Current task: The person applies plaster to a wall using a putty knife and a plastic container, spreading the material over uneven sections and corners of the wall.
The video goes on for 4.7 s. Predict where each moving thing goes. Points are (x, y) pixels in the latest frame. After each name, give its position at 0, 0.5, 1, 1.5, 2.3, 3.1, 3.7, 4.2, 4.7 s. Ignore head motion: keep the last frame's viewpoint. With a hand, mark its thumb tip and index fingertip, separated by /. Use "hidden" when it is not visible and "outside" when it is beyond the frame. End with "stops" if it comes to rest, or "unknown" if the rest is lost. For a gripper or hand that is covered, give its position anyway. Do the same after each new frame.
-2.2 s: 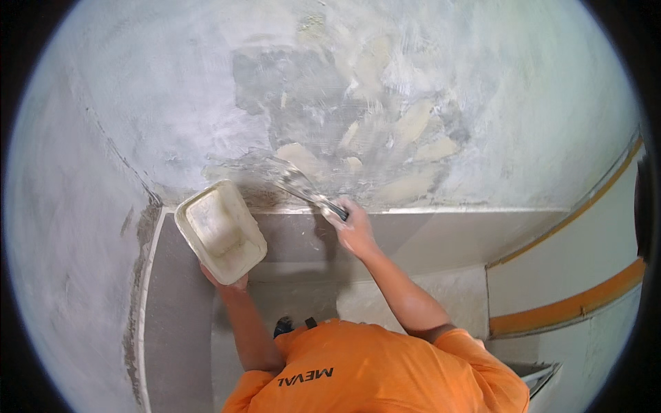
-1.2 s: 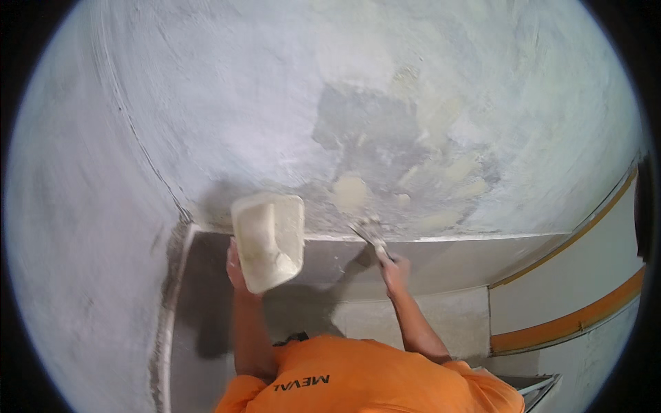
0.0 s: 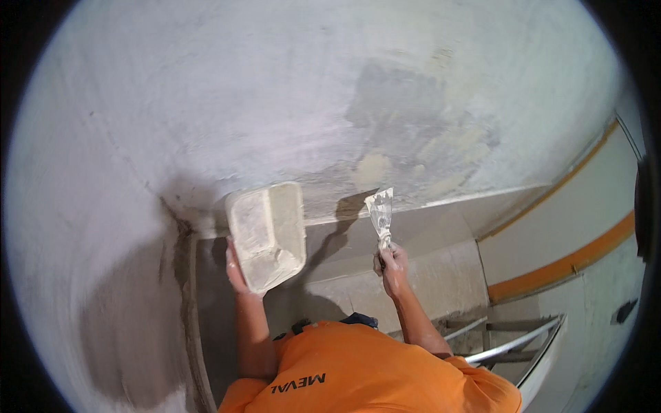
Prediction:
white plastic plaster container: (266, 235) (225, 179) (184, 199) (214, 211) (258, 230) (246, 215) (247, 211) (225, 206) (226, 216)
putty knife with black and red handle: (383, 226) (286, 225) (333, 236) (290, 267) (304, 250) (283, 287) (324, 222) (294, 274) (342, 278)
left hand: (229, 244)/(246, 226) (194, 233)/(200, 197) (160, 249)/(168, 210) (190, 254)/(206, 222) (211, 240)/(236, 217) (214, 240)/(222, 215) (214, 246)/(231, 214) (196, 247)/(214, 215) (185, 247)/(204, 219)
right hand: (383, 242)/(380, 255) (302, 256)/(306, 260) (331, 267)/(330, 264) (305, 287)/(307, 267) (332, 276)/(328, 248) (303, 299)/(287, 289) (344, 258)/(331, 244) (320, 301)/(318, 279) (369, 299)/(366, 278)

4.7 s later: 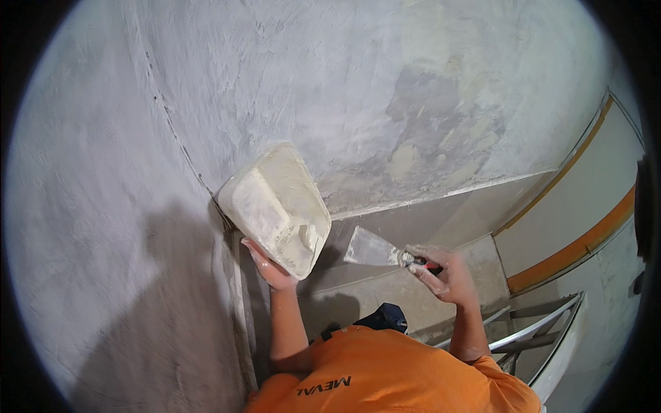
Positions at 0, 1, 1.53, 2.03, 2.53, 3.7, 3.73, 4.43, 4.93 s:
white plastic plaster container: (276, 211) (357, 268) (353, 278) (346, 259) (301, 242) (292, 253) (293, 252) (299, 249) (309, 248)
putty knife with black and red handle: (391, 255) (366, 283) (369, 284) (386, 225) (383, 184) (381, 182) (382, 184) (381, 216) (370, 181)
left hand: (237, 241)/(252, 216) (336, 253)/(344, 259) (332, 261)/(342, 272) (319, 248)/(335, 252) (268, 240)/(285, 225) (269, 275)/(277, 248) (270, 275)/(277, 248) (279, 275)/(287, 243) (289, 268)/(294, 241)
right hand: (416, 272)/(412, 253) (384, 287)/(381, 280) (383, 285)/(386, 283) (398, 243)/(389, 246) (392, 207)/(388, 198) (382, 201)/(380, 202) (382, 204)/(380, 207) (385, 230)/(386, 228) (371, 200)/(372, 210)

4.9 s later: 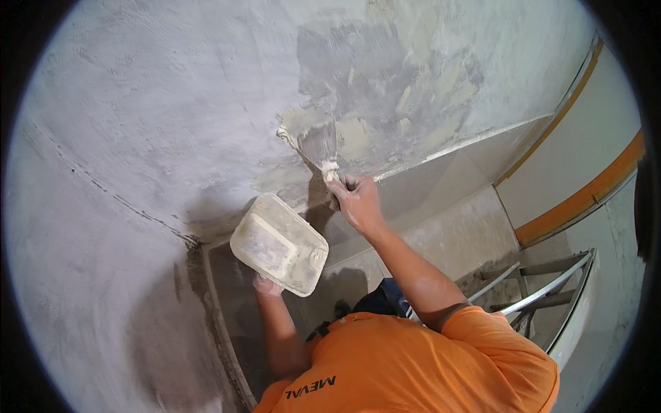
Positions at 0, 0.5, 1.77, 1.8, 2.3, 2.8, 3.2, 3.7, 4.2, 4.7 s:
white plastic plaster container: (279, 245) (269, 242) (277, 244) (276, 243) (290, 227) (286, 232) (283, 237) (275, 237) (267, 241) (262, 251)
putty knife with black and red handle: (326, 163) (347, 162) (368, 210) (371, 204) (374, 176) (389, 105) (390, 199) (372, 198) (305, 136) (349, 217)
left hand: (260, 272)/(265, 239) (253, 268)/(262, 234) (254, 256)/(268, 234) (253, 257)/(267, 234) (263, 256)/(279, 222) unknown
right hand: (331, 185)/(335, 195) (354, 184)/(356, 196) (368, 217)/(374, 232) (371, 215)/(375, 230) (378, 188)/(377, 209) (399, 129)/(391, 152) (395, 209)/(395, 226) (383, 212)/(381, 225) (327, 164)/(326, 183) (358, 230)/(359, 241)

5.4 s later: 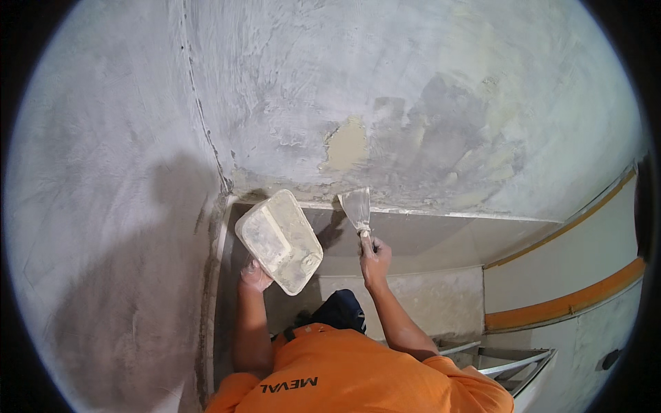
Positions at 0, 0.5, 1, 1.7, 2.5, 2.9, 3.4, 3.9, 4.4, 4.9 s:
white plastic plaster container: (279, 242) (270, 242) (261, 239) (257, 260) (264, 252) (259, 258) (266, 249) (268, 253) (258, 266) (253, 267)
putty knife with black and red handle: (362, 224) (344, 198) (362, 171) (282, 196) (280, 185) (274, 204) (288, 193) (322, 208) (249, 202) (249, 205)
left hand: (251, 261)/(270, 236) (245, 264)/(262, 233) (236, 265)/(253, 232) (229, 268)/(251, 244) (236, 269)/(256, 248) (234, 275)/(253, 254) (239, 259)/(262, 241) (243, 263)/(261, 243) (235, 277)/(253, 254) (230, 283)/(246, 256)
right hand: (363, 235)/(364, 248) (348, 214)/(344, 226) (364, 195)/(360, 215) (296, 210)/(303, 214) (297, 199)/(302, 193) (290, 216)/(296, 212) (305, 207)/(312, 202) (330, 232)/(335, 232) (256, 221)/(263, 225) (247, 215)/(251, 217)

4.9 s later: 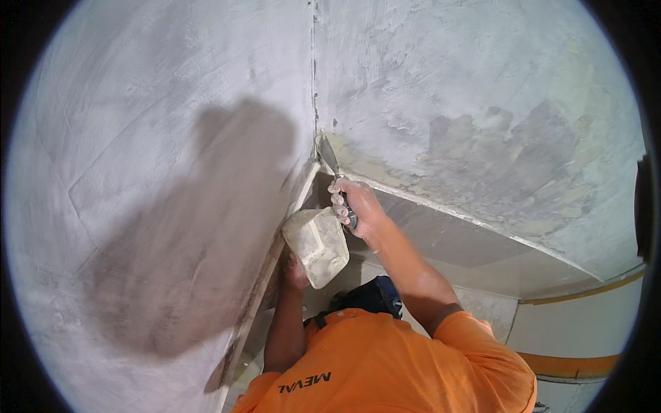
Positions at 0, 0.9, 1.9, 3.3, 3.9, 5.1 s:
white plastic plaster container: (316, 246) (320, 240) (384, 226) (391, 224) (394, 231) (373, 229)
putty knife with black and red handle: (337, 178) (343, 183) (450, 263) (430, 239) (426, 237) (438, 262)
left hand: (289, 256)/(310, 234) (293, 258)/(315, 232) (357, 241)/(380, 222) (379, 248)/(381, 217) (380, 256)/(384, 221) (353, 238)/(366, 217)
right hand: (333, 187)/(336, 191) (344, 195)/(348, 201) (448, 289)/(451, 270) (436, 259)/(442, 243) (433, 253)/(436, 249) (443, 272)/(433, 287)

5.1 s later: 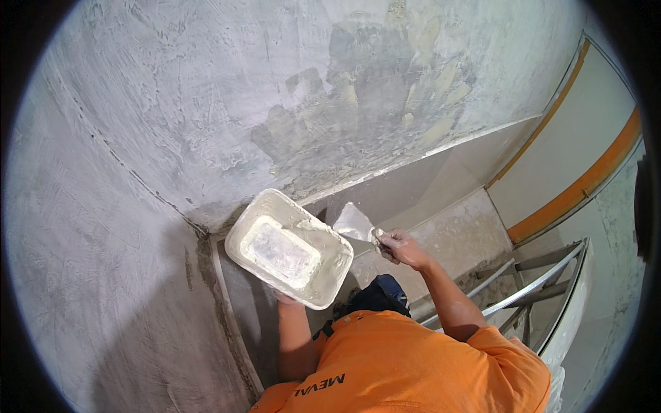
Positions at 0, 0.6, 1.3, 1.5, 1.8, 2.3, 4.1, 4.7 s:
white plastic plaster container: (289, 249) (289, 240) (306, 236) (307, 234) (291, 235) (280, 229) (264, 205) (241, 216)
putty knife with black and red handle: (367, 232) (351, 238) (341, 230) (349, 210) (362, 215) (361, 224) (349, 197) (361, 227)
left hand: (274, 272)/(280, 240) (314, 270)/(287, 237) (324, 268)/(301, 236) (318, 267)/(298, 234) (293, 270)/(277, 236) (264, 259)/(269, 233) (241, 243)/(255, 213) (220, 259)/(225, 228)
right hand: (377, 237)/(379, 254) (366, 248)/(373, 261) (354, 244)/(361, 249) (363, 232)/(365, 226) (380, 235)/(376, 219) (383, 246)/(375, 227) (362, 224)/(351, 211) (381, 245)/(374, 221)

